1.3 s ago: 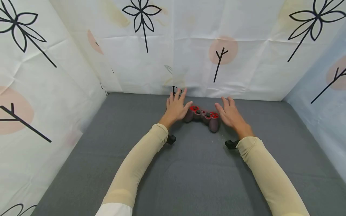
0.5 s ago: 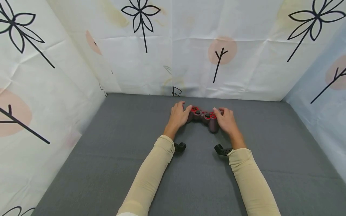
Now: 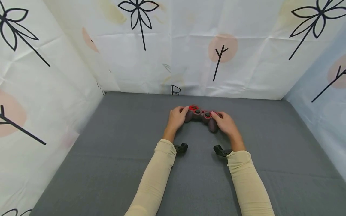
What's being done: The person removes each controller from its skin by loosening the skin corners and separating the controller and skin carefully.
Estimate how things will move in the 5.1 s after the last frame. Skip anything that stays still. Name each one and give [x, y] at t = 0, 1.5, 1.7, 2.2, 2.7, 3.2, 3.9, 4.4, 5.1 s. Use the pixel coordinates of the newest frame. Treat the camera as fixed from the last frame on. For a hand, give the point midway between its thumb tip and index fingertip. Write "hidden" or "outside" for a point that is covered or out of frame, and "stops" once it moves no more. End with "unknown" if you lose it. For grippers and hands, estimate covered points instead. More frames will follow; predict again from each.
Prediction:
left hand: [186, 107] [193, 110] [194, 111] [193, 111] [195, 113] [194, 114] [195, 115] [197, 114] [201, 115]
right hand: [215, 112] [213, 114] [212, 113] [209, 112] [208, 114] [204, 117] [205, 122] [210, 116] [213, 108]

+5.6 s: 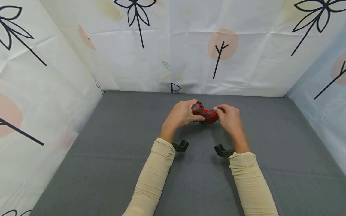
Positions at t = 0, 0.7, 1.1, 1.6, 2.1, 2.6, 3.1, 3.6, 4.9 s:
red game controller: [205, 112] [205, 112] [202, 110] [200, 109] [197, 108] [193, 108] [194, 108] [199, 104] [212, 107]
gray silicone controller skin: [204, 115] [204, 115] [202, 113] [200, 111] [197, 111] [195, 110] [196, 111] [200, 108] [212, 112]
left hand: [201, 114] [201, 114] [199, 109] [196, 109] [193, 107] [186, 104] [188, 105] [195, 105] [206, 108]
right hand: [215, 108] [218, 110] [216, 108] [214, 110] [212, 111] [208, 115] [207, 113] [214, 105] [218, 104]

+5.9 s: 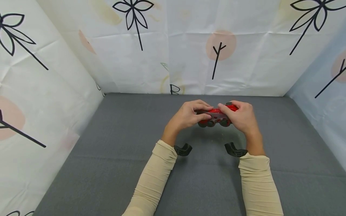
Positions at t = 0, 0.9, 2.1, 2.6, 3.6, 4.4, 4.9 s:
left hand: [212, 113] [211, 116] [205, 112] [203, 113] [203, 112] [204, 108] [204, 107]
right hand: [224, 110] [227, 111] [220, 113] [219, 114] [218, 114] [226, 109] [231, 104]

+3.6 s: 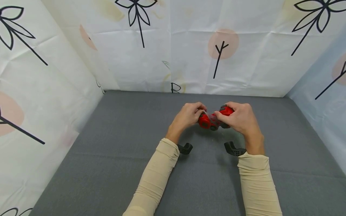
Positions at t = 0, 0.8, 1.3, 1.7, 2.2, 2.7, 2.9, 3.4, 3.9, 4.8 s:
red game controller: [216, 117] [221, 113] [223, 110] [222, 110] [223, 107] [227, 107] [226, 108] [224, 105] [218, 106] [210, 103]
gray silicone controller skin: [215, 122] [220, 117] [223, 114] [222, 114] [222, 112] [226, 112] [226, 113] [222, 110] [218, 112] [210, 109]
left hand: [205, 111] [206, 107] [207, 106] [204, 106] [201, 107] [205, 111] [205, 111] [202, 103] [214, 105] [204, 103]
right hand: [220, 113] [228, 108] [233, 103] [232, 102] [233, 99] [239, 100] [238, 100] [236, 98] [230, 98] [226, 99]

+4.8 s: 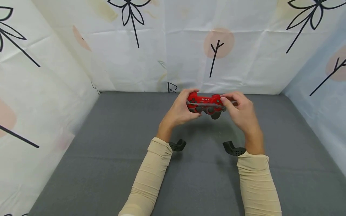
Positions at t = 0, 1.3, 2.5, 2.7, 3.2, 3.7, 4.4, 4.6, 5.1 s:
red game controller: [205, 103] [201, 106] [193, 94] [192, 93] [193, 93] [196, 94] [203, 100] [205, 100] [212, 100]
gray silicone controller skin: [205, 109] [200, 110] [192, 100] [191, 99] [193, 99] [195, 100] [202, 106] [205, 106] [211, 106]
left hand: [200, 102] [198, 103] [188, 91] [187, 90] [188, 90] [190, 92] [198, 97] [202, 98] [204, 97]
right hand: [221, 98] [211, 112] [202, 102] [200, 101] [203, 99] [209, 97] [218, 93] [215, 94] [225, 94]

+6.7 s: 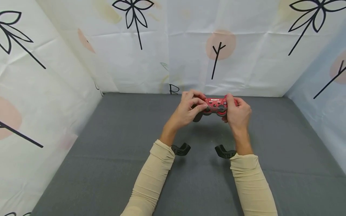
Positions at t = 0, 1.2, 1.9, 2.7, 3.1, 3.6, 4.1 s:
red game controller: [215, 104] [218, 101] [218, 102] [225, 98] [232, 96] [230, 98] [227, 99]
gray silicone controller skin: [215, 110] [218, 108] [218, 109] [223, 105] [230, 103] [229, 104] [226, 105]
left hand: [206, 108] [207, 108] [206, 111] [207, 100] [211, 101] [208, 105] [207, 109]
right hand: [227, 97] [238, 90] [237, 91] [246, 89] [252, 89] [248, 92] [243, 94]

